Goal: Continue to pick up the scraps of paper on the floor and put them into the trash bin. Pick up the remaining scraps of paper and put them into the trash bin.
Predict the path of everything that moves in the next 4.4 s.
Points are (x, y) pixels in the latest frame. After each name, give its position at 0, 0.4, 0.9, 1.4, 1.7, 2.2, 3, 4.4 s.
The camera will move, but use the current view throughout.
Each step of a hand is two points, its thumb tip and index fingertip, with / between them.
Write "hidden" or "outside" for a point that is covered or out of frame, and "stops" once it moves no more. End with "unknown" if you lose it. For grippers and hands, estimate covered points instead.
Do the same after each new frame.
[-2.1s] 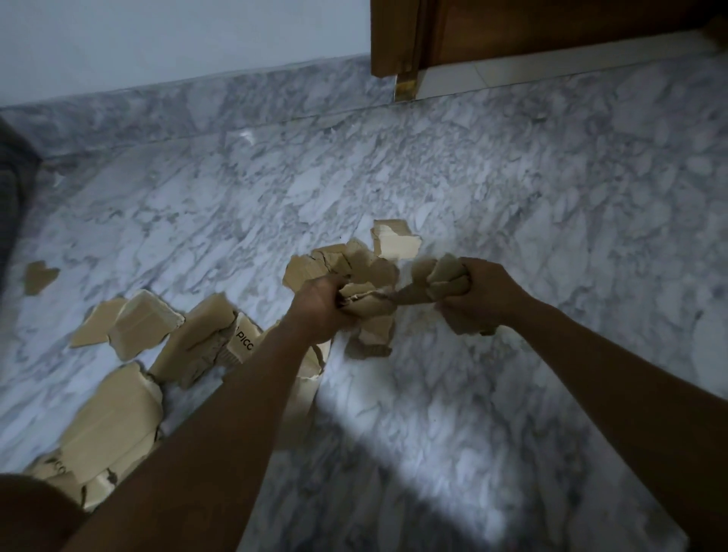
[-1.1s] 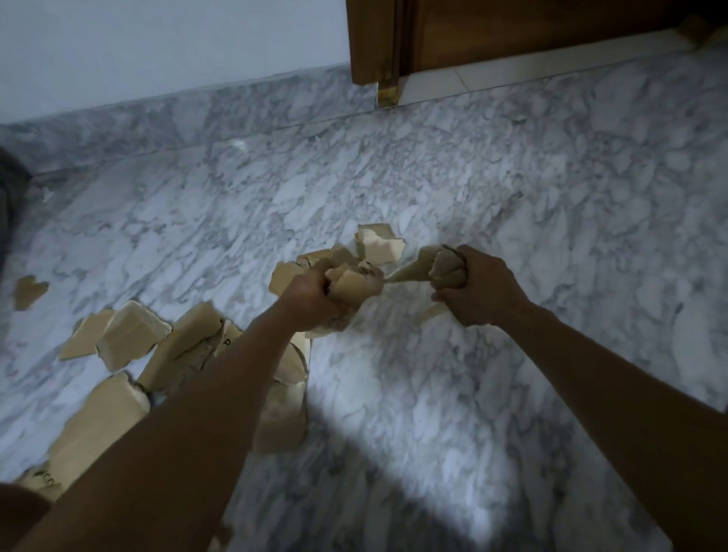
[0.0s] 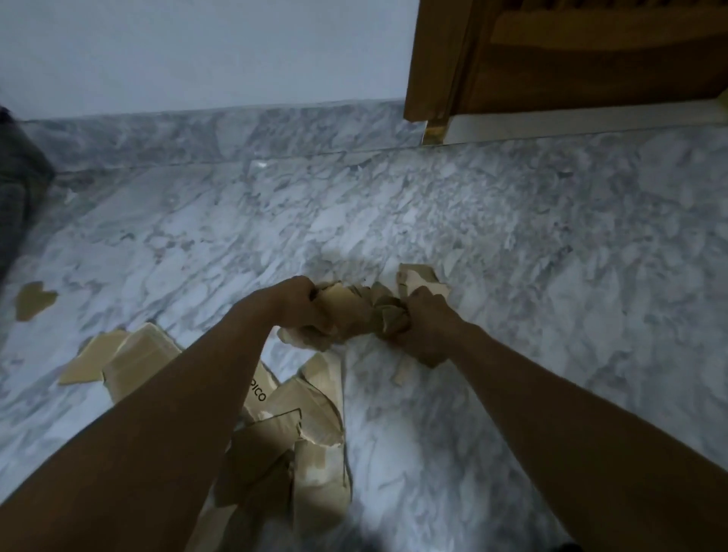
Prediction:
bunch of brown cardboard scraps: (332, 314) (349, 317) (334, 321) (382, 324) (387, 326) (353, 273) outside hidden
bunch of brown cardboard scraps: (394, 319) (402, 321) (401, 312) (456, 267) (443, 300) (446, 281) outside hidden
left hand: (335, 330)/(318, 307) (349, 342)/(343, 320) (335, 342)/(322, 324) (382, 339)/(373, 306) (384, 332)/(370, 310) (373, 271)/(359, 263) outside unknown
right hand: (382, 342)/(395, 315) (404, 343)/(413, 295) (406, 316)/(420, 282) (453, 289)/(476, 260) (455, 320)/(466, 289) (437, 257)/(438, 260) outside unknown

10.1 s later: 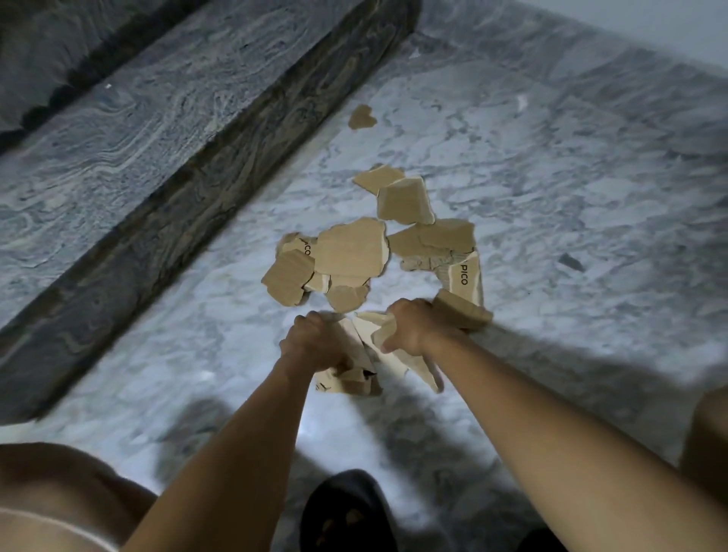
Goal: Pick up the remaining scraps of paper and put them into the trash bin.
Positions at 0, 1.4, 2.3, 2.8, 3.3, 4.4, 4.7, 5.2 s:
bunch of torn cardboard pieces: (347, 355) (352, 318) (295, 281) (300, 280) (333, 243) (335, 211) (387, 199) (387, 187)
stack of torn cardboard pieces: (392, 344) (426, 328) (359, 249) (352, 259) (416, 183) (409, 181) (439, 159) (449, 165)
left hand: (351, 358)/(319, 323) (356, 321)/(349, 282) (297, 286)/(282, 275) (297, 277)/(271, 256) (326, 244)/(307, 232) (332, 209)/(328, 198) (388, 197)/(387, 171) (384, 189)/(380, 163)
right hand: (381, 349)/(390, 315) (426, 346)/(433, 313) (358, 257)/(371, 230) (350, 275)/(357, 231) (413, 188)/(429, 157) (398, 180)/(427, 149) (449, 177)/(449, 148) (432, 163)/(456, 154)

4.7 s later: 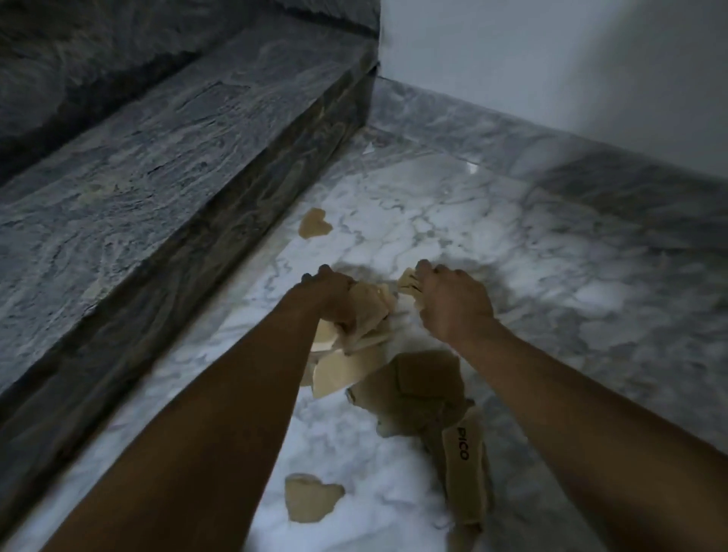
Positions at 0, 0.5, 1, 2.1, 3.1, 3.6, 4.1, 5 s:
bunch of torn cardboard pieces: (353, 330) (351, 321) (289, 331) (269, 343) (259, 430) (261, 542) (323, 523) (371, 459)
stack of torn cardboard pieces: (412, 285) (424, 290) (307, 239) (337, 262) (310, 304) (300, 399) (370, 343) (458, 361)
left hand: (354, 333)/(350, 291) (348, 327)/(340, 290) (286, 330)/(259, 294) (258, 355)/(247, 336) (250, 435)/(240, 381) outside/(235, 497) (308, 541)/(317, 488) (365, 476)/(357, 437)
right hand: (426, 307)/(422, 271) (404, 293)/(430, 273) (290, 241)/(304, 211) (321, 268)/(339, 245) (295, 316)/(312, 277) (295, 418)/(308, 363) (356, 357)/(370, 318) (450, 372)/(467, 329)

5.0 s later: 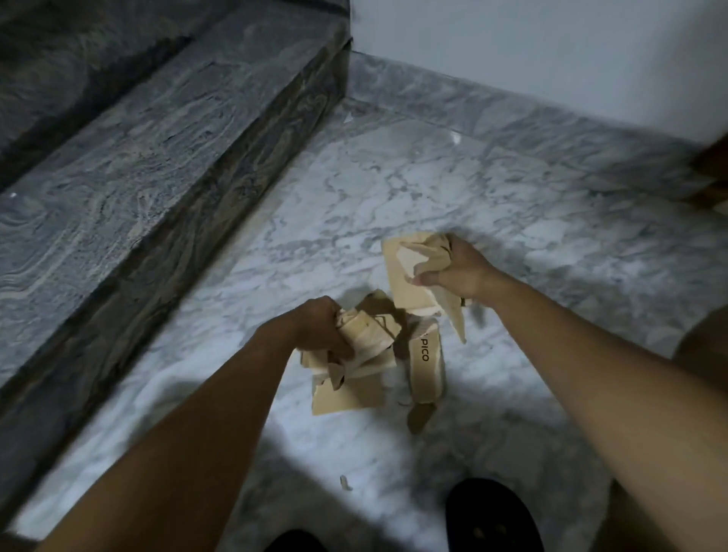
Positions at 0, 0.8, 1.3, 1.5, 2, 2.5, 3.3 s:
bunch of torn cardboard pieces: (355, 351) (363, 315) (348, 342) (381, 361) (314, 441) (329, 513) outside
stack of torn cardboard pieces: (419, 275) (415, 344) (425, 305) (466, 350) (415, 406) (408, 389) (406, 395)
left hand: (350, 360)/(344, 338) (372, 319)/(354, 292) (345, 358)/(346, 335) (376, 386)/(385, 350) (298, 460)/(313, 432) (312, 533)/(344, 487) outside/(325, 535)
right hand: (411, 282)/(426, 253) (404, 348)/(425, 326) (414, 312)/(434, 298) (447, 357)/(476, 336) (395, 405)/(427, 387) (394, 391)/(432, 363) (398, 393)/(435, 370)

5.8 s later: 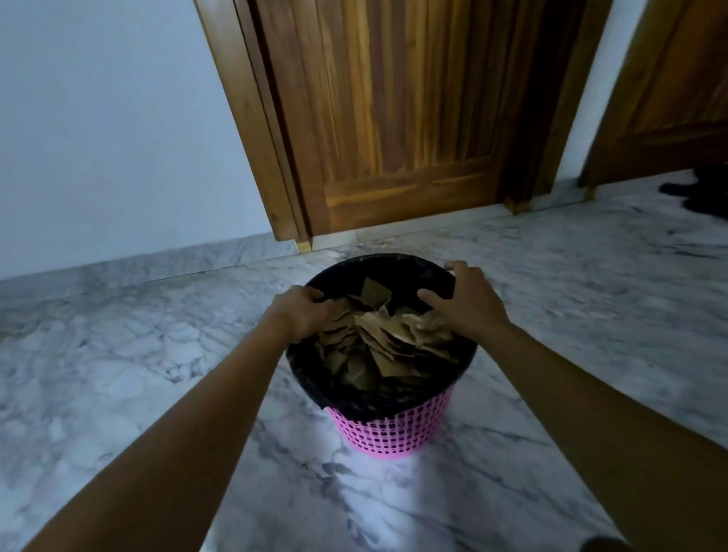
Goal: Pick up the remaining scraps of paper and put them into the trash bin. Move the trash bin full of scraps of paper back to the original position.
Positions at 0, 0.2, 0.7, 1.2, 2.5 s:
pink trash bin with black liner: (384, 353) (380, 349) (437, 313) hidden hidden
left hand: (340, 301)/(328, 302) (306, 304)/(304, 293) (338, 262)/(337, 258) unknown
right hand: (416, 291)/(445, 266) (437, 330)/(457, 285) (570, 329)/(561, 324) unknown

